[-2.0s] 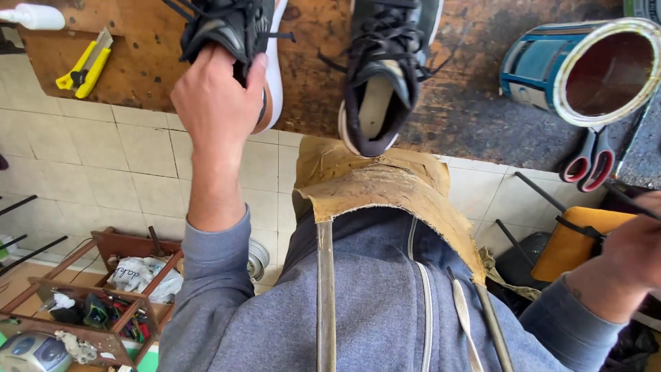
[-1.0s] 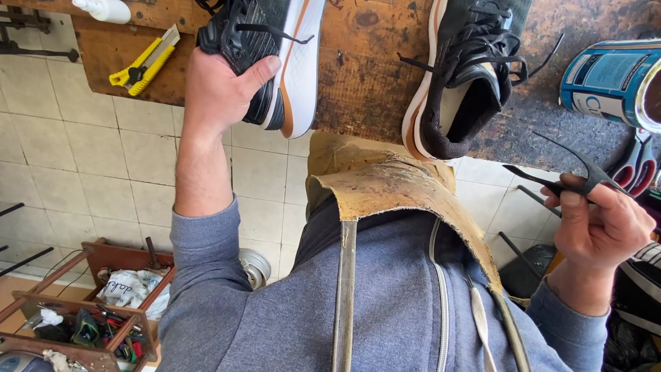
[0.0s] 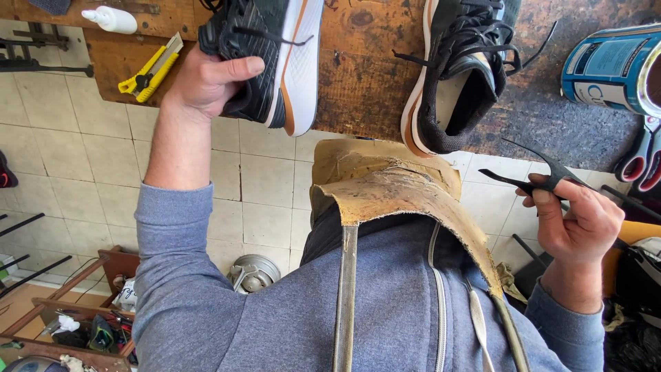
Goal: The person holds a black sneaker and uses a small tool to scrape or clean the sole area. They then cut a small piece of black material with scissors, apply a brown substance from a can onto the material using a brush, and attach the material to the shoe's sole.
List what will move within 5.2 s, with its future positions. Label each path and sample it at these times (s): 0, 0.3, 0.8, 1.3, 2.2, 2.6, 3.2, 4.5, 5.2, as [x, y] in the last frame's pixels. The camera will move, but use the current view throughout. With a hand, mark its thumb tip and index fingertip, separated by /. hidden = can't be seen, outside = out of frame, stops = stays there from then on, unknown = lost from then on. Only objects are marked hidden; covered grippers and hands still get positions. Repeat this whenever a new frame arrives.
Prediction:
black sneaker with white sole: [266, 52] [286, 67] [384, 110] [397, 111] [401, 112] [393, 112] [384, 116] [296, 52] [344, 79]
piece of black material: [550, 178] [550, 169] [419, 190] [421, 154] [415, 155] [414, 152] [422, 139] [473, 151] [503, 149]
left hand: [259, 65]/[264, 39] [269, 75]/[274, 58] [342, 136]/[346, 112] [334, 135]/[346, 113] [337, 124]/[347, 110] [328, 122]/[346, 103] [318, 128]/[356, 111] [322, 73]/[317, 58] [391, 141]/[365, 163]
right hand: [540, 186]/[547, 188] [556, 173]/[555, 168] [385, 179]/[415, 158] [377, 180]/[375, 145] [383, 170]/[366, 149] [380, 170]/[363, 148] [391, 156]/[400, 107] [489, 169]/[491, 131] [516, 171]/[526, 130]

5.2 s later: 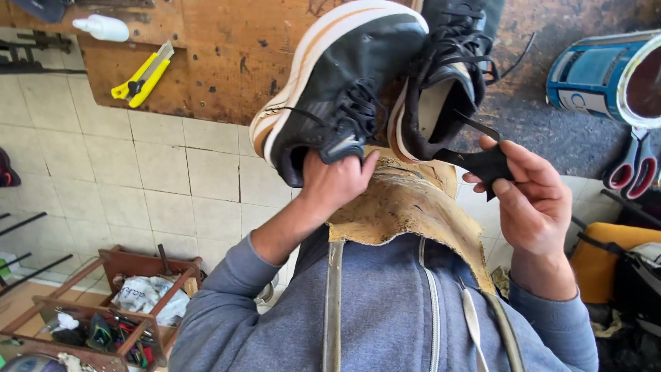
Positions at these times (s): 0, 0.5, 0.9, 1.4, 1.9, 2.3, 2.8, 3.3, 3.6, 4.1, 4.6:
black sneaker with white sole: [336, 88] [345, 92] [341, 87] [337, 90] [277, 32] [266, 33] stops
black sneaker with white sole: [446, 72] [446, 72] [446, 72] [446, 72] [446, 72] [469, 54] [467, 54] [450, 51] [464, 55] [406, 108] [398, 112]
piece of black material: [485, 162] [475, 161] [469, 170] [463, 172] [485, 169] hidden hidden hidden [485, 158] [483, 162] [480, 146]
left hand: [378, 152]/[353, 173] [381, 148]/[373, 120] [331, 119]/[334, 91] [314, 111]/[333, 87] [243, 50]/[247, 9] [417, 164]/[427, 117] [407, 88]/[419, 83] [399, 101]/[416, 88] [439, 130]/[442, 111] [383, 154]/[399, 134] [384, 147]/[390, 129]
right hand: [498, 184]/[508, 144] [493, 178]/[493, 142] [487, 182]/[483, 150] [482, 180]/[476, 151] [488, 143]/[490, 151] [448, 118]/[469, 124] [441, 141]/[453, 155] [437, 141]/[452, 152] [512, 133]/[524, 121] [503, 128]/[509, 96] [494, 127]/[521, 98]

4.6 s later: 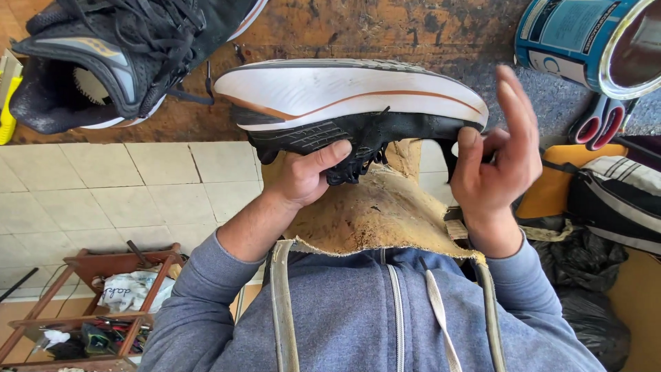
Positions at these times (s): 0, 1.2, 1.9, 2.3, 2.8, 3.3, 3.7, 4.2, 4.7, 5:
black sneaker with white sole: [349, 112] [385, 48] [390, 81] stops
piece of black material: [450, 157] [484, 200] [601, 204] [584, 195] outside outside outside outside outside outside
scissors with red and black handles: [603, 118] [603, 118] [603, 118] [603, 118] [601, 76] [643, 205] outside outside outside outside
left hand: [340, 146]/[343, 122] [414, 162]/[388, 87] [522, 196]/[506, 179] [584, 193]/[587, 176] outside outside outside outside outside outside
right hand: [465, 135]/[496, 92] [498, 205]/[537, 171] [622, 198]/[626, 186] [639, 143]/outside [585, 124]/[602, 120] [618, 233]/[629, 200] [657, 228]/[651, 193] outside/[659, 189] outside/[654, 194] [650, 211]/[647, 194]

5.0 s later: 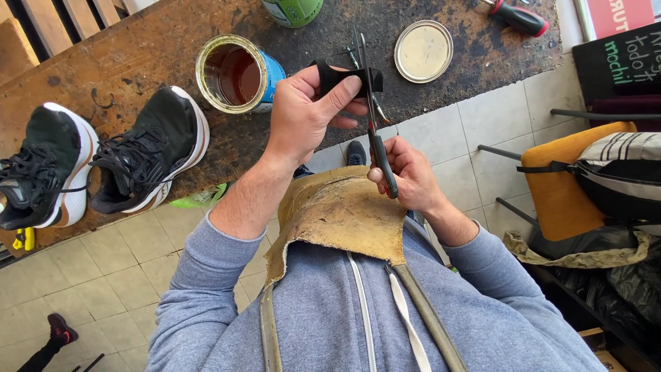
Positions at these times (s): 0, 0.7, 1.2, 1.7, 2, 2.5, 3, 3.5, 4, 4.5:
piece of black material: [346, 79] [336, 93] [328, 91] [325, 95] [326, 95] [333, 83] [332, 73] [337, 74] [336, 68] [331, 69]
scissors with red and black handles: [373, 126] [370, 133] [366, 136] [363, 140] [362, 138] [361, 132] [360, 131] [364, 131] [362, 129] [359, 129]
left hand: [356, 82]/[357, 82] [359, 99]/[354, 101] [349, 101]/[338, 111] [346, 112]/[335, 119] [341, 111]/[325, 102] [333, 96]/[321, 43] [345, 95]/[337, 97] [352, 94]/[345, 101] [343, 86]/[337, 96] [342, 89]/[338, 92]
right hand: [369, 173]/[377, 161] [371, 179]/[375, 165] [367, 183]/[374, 167] [370, 185]/[375, 173] [369, 184]/[375, 172] [368, 180]/[371, 169] [361, 179]/[364, 167] stops

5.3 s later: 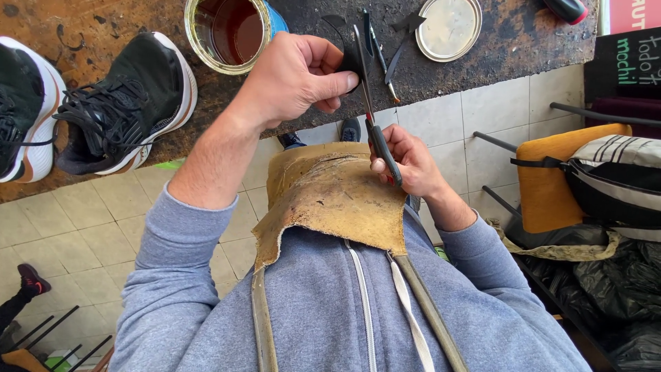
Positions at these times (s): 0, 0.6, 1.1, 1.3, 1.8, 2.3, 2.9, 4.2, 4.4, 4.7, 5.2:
piece of black material: [347, 50] [347, 51] [355, 61] [351, 65] [353, 58] [350, 64] [342, 67] [341, 67] [337, 66] [336, 71] [324, 83]
scissors with red and black handles: [371, 117] [366, 112] [367, 118] [364, 119] [362, 117] [363, 117] [358, 117] [356, 108] [354, 108] [350, 103] [358, 115]
left hand: [357, 81]/[344, 76] [337, 53]/[333, 72] [352, 70]/[336, 87] [350, 69]/[337, 87] [351, 70]/[342, 87] [348, 73]/[342, 89] [342, 81]/[336, 84] [336, 76]/[335, 73] [338, 73]/[335, 72] [337, 74]/[335, 75] [325, 82]/[324, 90]
right hand: [372, 165]/[377, 149] [363, 164]/[374, 149] [373, 170]/[365, 152] [368, 170]/[369, 152] [371, 170]/[359, 152] [370, 169]/[363, 153] [365, 167]/[367, 155] [358, 151]/[368, 145] [354, 151]/[362, 144] [351, 144]/[358, 136] [364, 162]/[370, 146]

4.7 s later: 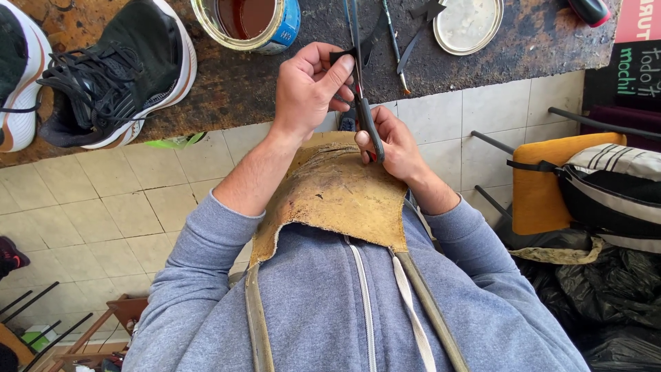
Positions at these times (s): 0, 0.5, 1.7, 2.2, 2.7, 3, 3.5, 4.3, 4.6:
black sneaker with white sole: [120, 75] [120, 75] [120, 75] [120, 75] [120, 75] [120, 75] [120, 75] [147, 107] [161, 120]
piece of black material: [349, 56] [336, 68] [332, 79] [334, 79] [296, 134] [269, 145] [236, 144] [136, 100] [160, 124]
scissors with red and black handles: [359, 91] [367, 105] [362, 117] [367, 112] [370, 49] [363, 31] [340, 53] stops
left hand: [350, 59]/[347, 60] [338, 67]/[335, 75] [341, 92]/[329, 98] [340, 89]/[332, 96] [291, 134]/[295, 121] [265, 147]/[265, 137] [231, 149]/[231, 139] [106, 153]/[105, 141] [119, 148]/[142, 145]
right hand: [357, 135]/[365, 127] [369, 155]/[376, 138] [372, 164]/[383, 149] [374, 158]/[389, 148] [368, 88]/[385, 83] [370, 76]/[387, 69] [239, 154]/[242, 142] [135, 107]/[146, 108] [158, 132]/[164, 127]

